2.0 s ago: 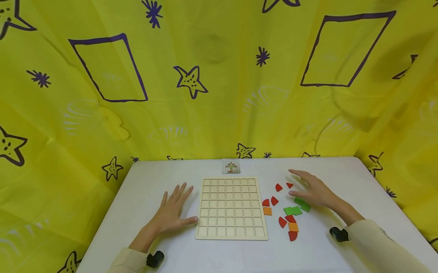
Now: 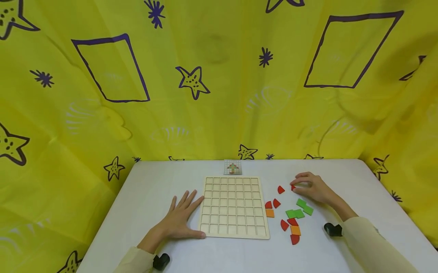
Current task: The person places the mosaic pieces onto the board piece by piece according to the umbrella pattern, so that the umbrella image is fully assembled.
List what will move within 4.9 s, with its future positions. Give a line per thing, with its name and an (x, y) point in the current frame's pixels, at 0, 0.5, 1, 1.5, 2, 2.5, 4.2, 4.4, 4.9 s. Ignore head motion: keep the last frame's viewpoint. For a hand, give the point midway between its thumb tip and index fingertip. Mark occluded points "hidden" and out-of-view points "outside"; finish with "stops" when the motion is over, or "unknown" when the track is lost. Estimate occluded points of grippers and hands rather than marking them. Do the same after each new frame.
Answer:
small red triangle piece: (293, 187) (293, 187) (291, 184) (282, 178) (269, 175) (248, 177) (231, 186) stops
right hand: (296, 188) (295, 188) (294, 185) (285, 179) (272, 176) (252, 177) (233, 187) stops

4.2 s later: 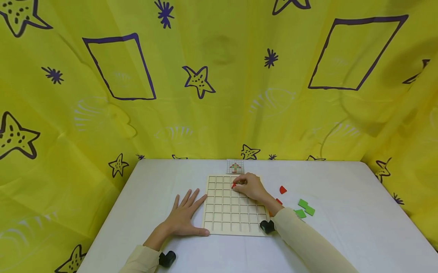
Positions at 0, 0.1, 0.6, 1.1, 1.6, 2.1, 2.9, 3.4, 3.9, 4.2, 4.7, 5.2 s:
right hand: (236, 186) (236, 186) (236, 187) (240, 184) (257, 183) (282, 186) (309, 200) (308, 201) (292, 192) (287, 191) stops

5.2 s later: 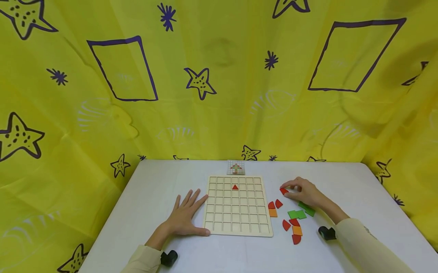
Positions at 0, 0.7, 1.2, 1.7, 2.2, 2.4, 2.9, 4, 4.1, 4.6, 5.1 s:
red quarter-circle piece: (283, 191) (284, 189) (276, 186) (256, 185) (245, 187) (244, 188) (243, 191) stops
right hand: (286, 193) (286, 192) (277, 188) (257, 187) (246, 189) (245, 190) (243, 193) stops

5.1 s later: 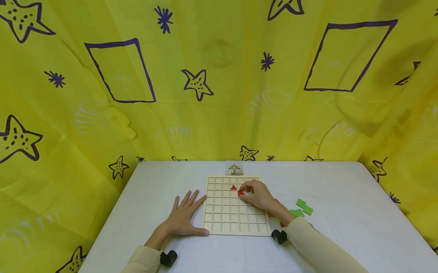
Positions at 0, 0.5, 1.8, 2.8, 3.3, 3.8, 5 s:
red quarter-circle piece: (277, 201) (277, 201) (277, 201) (279, 200) (278, 199) (279, 199) (263, 196)
right hand: (243, 195) (252, 192) (279, 201) (280, 201) (281, 201) (281, 201) (265, 199)

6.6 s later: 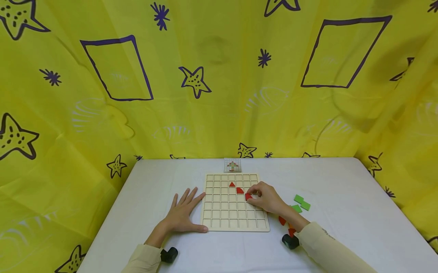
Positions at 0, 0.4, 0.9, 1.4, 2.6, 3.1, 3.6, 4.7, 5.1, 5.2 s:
green square piece: (305, 206) (305, 206) (305, 206) (305, 206) (305, 206) (305, 206) (305, 205) (306, 205) (303, 194) (301, 191)
right hand: (251, 199) (250, 199) (250, 199) (255, 194) (306, 198) (308, 206) (309, 208) (311, 206) (308, 196) (306, 193)

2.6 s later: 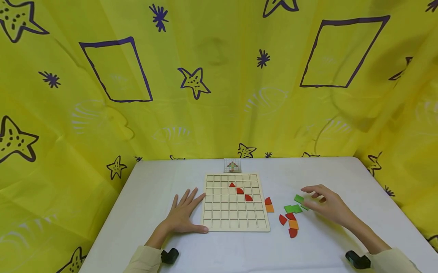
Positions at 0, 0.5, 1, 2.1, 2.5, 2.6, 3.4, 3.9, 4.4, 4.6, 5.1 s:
green square piece: (305, 207) (305, 207) (305, 205) (306, 205) (302, 194) (301, 191) (282, 182) (259, 180) (243, 181) (239, 183) (232, 186)
right hand: (306, 197) (308, 205) (309, 208) (311, 206) (308, 196) (306, 193) (286, 184) (264, 182) (247, 183) (243, 185) (236, 188)

